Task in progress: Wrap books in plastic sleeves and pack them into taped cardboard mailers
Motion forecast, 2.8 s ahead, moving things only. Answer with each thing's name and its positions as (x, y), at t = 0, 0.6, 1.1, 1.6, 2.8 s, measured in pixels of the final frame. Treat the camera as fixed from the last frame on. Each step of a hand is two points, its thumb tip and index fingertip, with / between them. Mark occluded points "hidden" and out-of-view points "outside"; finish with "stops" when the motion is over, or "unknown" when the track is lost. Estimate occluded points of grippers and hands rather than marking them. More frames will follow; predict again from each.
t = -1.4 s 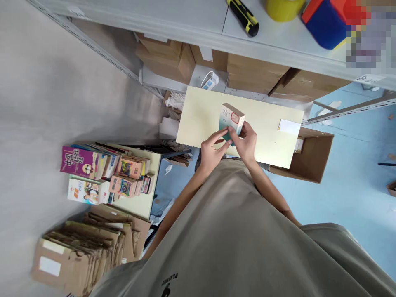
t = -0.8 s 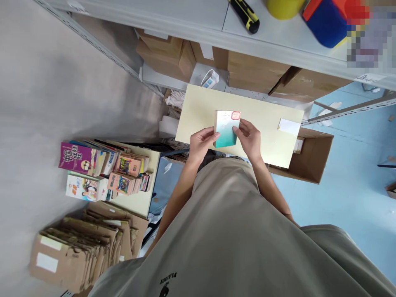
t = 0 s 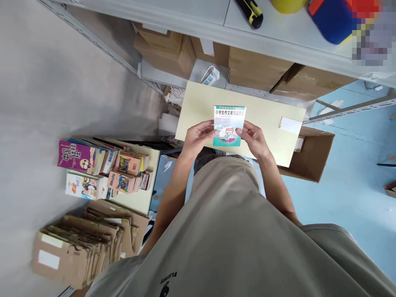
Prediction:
small teal and white book: (229, 126) (228, 127) (226, 126) (227, 126) (184, 105)
left hand: (219, 132)/(217, 121) (219, 130)/(214, 128) (219, 133)/(216, 121) (209, 122)/(213, 123) (191, 123)/(194, 117)
right hand: (236, 130)/(229, 120) (231, 133)/(231, 126) (242, 127)/(236, 121) (239, 128)/(233, 126) (196, 117)/(203, 113)

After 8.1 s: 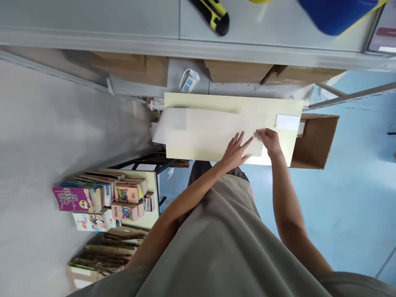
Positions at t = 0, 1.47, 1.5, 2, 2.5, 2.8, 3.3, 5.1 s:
small teal and white book: (179, 119) (179, 119) (179, 119) (183, 120) (179, 102) (210, 116) (235, 132) (237, 130)
translucent white wrapping sheet: (207, 132) (216, 131) (215, 131) (213, 132) (216, 131) (223, 131) (211, 131) (206, 131)
left hand: (247, 155)/(252, 138) (180, 134)/(188, 131) (180, 133)/(187, 131) (186, 117)/(177, 111) (185, 102)/(174, 94) (211, 111)/(200, 107) (236, 128)/(231, 124) (236, 135)/(230, 131)
right hand: (255, 130)/(256, 134) (185, 128)/(187, 135) (185, 128)/(187, 135) (186, 130)/(187, 138) (184, 134)/(187, 140) (225, 131)/(223, 134) (251, 138)/(251, 137) (240, 134)/(239, 132)

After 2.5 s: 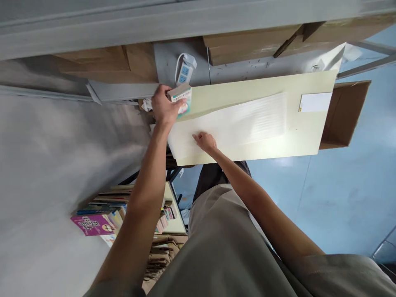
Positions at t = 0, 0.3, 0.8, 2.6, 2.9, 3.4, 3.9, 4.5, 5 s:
small teal and white book: (181, 101) (226, 113) (251, 123) (253, 121) (251, 122) (251, 121) (248, 126) (232, 128) (232, 129)
translucent white wrapping sheet: (228, 126) (238, 126) (224, 128) (218, 129) (216, 130) (213, 129) (210, 131) (204, 131) (203, 133)
left hand: (189, 99)/(173, 91) (226, 108)/(210, 104) (251, 118)/(245, 115) (251, 126)/(244, 123) (250, 128)/(244, 124) (260, 133)/(252, 126) (254, 134)/(246, 131) (235, 136)/(238, 143) (218, 138)/(220, 125)
right hand: (193, 136)/(197, 142) (239, 125)/(237, 128) (269, 127)/(269, 125) (258, 125)/(255, 123) (250, 110)/(256, 111) (254, 110)/(258, 107) (248, 118)/(246, 117) (233, 115)/(231, 110) (227, 126)/(219, 115)

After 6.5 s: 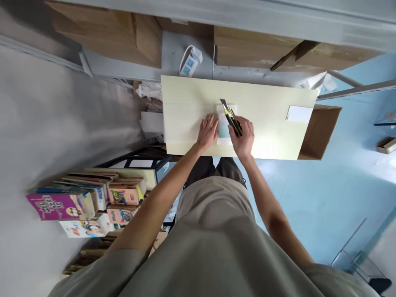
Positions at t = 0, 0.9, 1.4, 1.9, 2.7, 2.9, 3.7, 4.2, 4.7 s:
translucent white wrapping sheet: (198, 124) (200, 122) (199, 122) (199, 123) (200, 123) (200, 123) (200, 125) (227, 123) (227, 123)
yellow and black utility knife: (231, 118) (215, 116) (216, 115) (215, 118) (215, 128) (215, 132) (217, 144) (217, 152) (221, 149)
left hand: (215, 133)/(219, 120) (212, 121)/(214, 109) (213, 121)/(215, 108) (214, 122)/(216, 107) (215, 123)/(215, 109) (215, 124)/(216, 109) (219, 124)/(217, 114) (217, 127)/(218, 110) (215, 129)/(215, 111)
right hand: (229, 128)/(229, 114) (210, 123)/(216, 108) (214, 122)/(219, 109) (215, 125)/(218, 110) (217, 136)/(218, 122) (216, 139)/(218, 124) (219, 150)/(219, 137) (219, 158)/(219, 145) (220, 158)/(223, 141)

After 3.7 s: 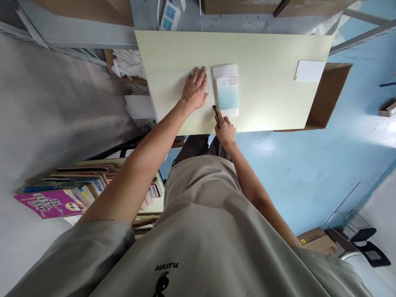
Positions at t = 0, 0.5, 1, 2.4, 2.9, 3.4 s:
small teal and white book: (227, 92) (227, 92) (227, 92) (225, 92) (239, 98) (282, 90)
translucent white wrapping sheet: (195, 96) (226, 91) (226, 91) (227, 89) (243, 95) (296, 86)
yellow and black utility knife: (217, 117) (217, 127) (223, 119) outside stops
left hand: (218, 92)/(213, 82) (215, 96)/(213, 75) (213, 98)/(210, 76) (224, 108)/(223, 100) (240, 111)/(237, 103) (279, 95)/(263, 94)
right hand: (220, 125)/(218, 109) (221, 133)/(219, 120) (223, 131)/(224, 111) (232, 99)/(233, 94) (242, 102)/(247, 102) (309, 95)/(295, 90)

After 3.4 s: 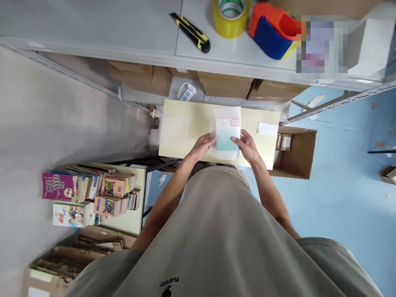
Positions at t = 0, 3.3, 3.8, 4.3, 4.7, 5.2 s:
small teal and white book: (228, 134) (182, 126) (191, 125) (187, 126) (215, 147) (217, 143)
translucent white wrapping sheet: (226, 132) (181, 122) (191, 122) (187, 122) (215, 144) (220, 138)
left hand: (219, 136)/(220, 136) (172, 131)/(165, 121) (184, 131)/(177, 118) (183, 135)/(181, 128) (210, 152)/(210, 147) (221, 152)/(214, 143)
right hand: (231, 137)/(235, 135) (183, 118)/(184, 121) unknown

